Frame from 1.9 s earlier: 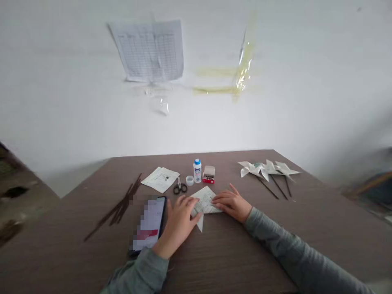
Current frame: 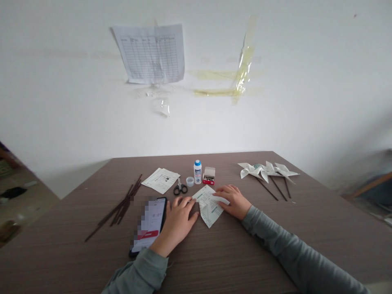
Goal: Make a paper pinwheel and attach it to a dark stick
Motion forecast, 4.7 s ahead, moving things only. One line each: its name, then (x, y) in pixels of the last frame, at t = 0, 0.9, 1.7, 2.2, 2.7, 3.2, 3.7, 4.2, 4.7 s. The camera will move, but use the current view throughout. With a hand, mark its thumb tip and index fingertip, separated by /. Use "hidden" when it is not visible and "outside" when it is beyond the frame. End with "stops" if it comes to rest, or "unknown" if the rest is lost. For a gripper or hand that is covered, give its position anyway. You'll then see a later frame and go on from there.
white glue bottle with blue top: (197, 171) (198, 172) (215, 175) (224, 185) (216, 187) (213, 190) stops
left hand: (192, 212)/(196, 201) (193, 212)/(196, 202) (195, 211)/(199, 201) (200, 216)/(199, 201) (202, 218)/(200, 202) (203, 221)/(201, 203) stops
right hand: (218, 202)/(210, 196) (207, 180)/(193, 175) (218, 181)/(207, 173) (216, 188)/(215, 179) (210, 191)/(214, 192) (206, 195)/(213, 196) stops

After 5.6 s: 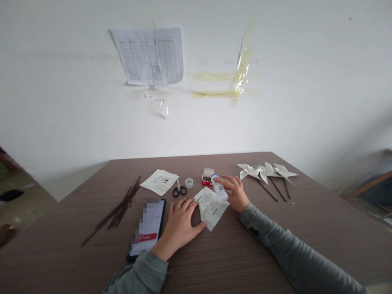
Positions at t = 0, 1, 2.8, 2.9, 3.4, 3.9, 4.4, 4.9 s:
white glue bottle with blue top: (219, 188) (221, 183) (198, 173) stops
left hand: (202, 223)/(200, 205) (201, 222)/(199, 204) (196, 220)/(196, 205) (197, 221)/(197, 205) (196, 219)/(195, 205) stops
right hand: (221, 190)/(212, 181) (217, 185)/(229, 181) (196, 175)/(197, 172) (196, 175)/(197, 172) (202, 178)/(201, 171) (212, 210)/(208, 211) (209, 223)/(208, 219) (214, 215)/(204, 211)

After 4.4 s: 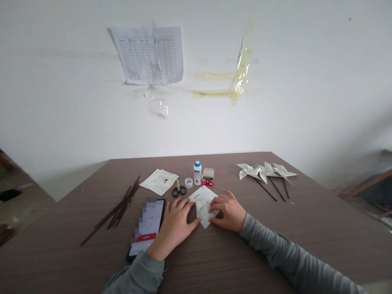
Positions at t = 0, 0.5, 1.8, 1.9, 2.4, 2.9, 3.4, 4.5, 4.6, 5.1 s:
left hand: (195, 218)/(197, 205) (194, 217)/(195, 204) (198, 219)/(200, 200) (199, 219)/(200, 201) (200, 220)/(204, 205) stops
right hand: (209, 222)/(208, 218) (214, 215)/(204, 211) (211, 204)/(208, 205) (212, 204)/(209, 207) (212, 205)/(209, 210) (210, 207)/(206, 208) (210, 208)/(205, 210) (208, 209)/(203, 206) stops

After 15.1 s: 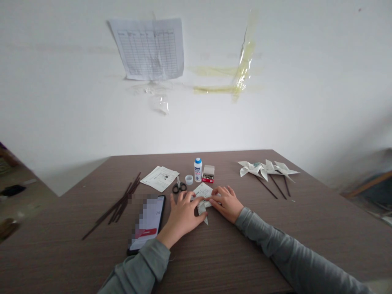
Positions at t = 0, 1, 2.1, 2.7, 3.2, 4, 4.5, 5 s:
left hand: (201, 213)/(204, 200) (200, 213)/(205, 203) (199, 214)/(205, 202) (198, 214)/(202, 198) (193, 213)/(201, 198) (188, 208)/(199, 195) (192, 210)/(199, 201) (191, 209)/(196, 199)
right hand: (208, 200)/(203, 202) (209, 200)/(205, 202) (210, 202)/(204, 203) (212, 202)/(205, 198) (214, 199)/(208, 198) (219, 205)/(207, 200) stops

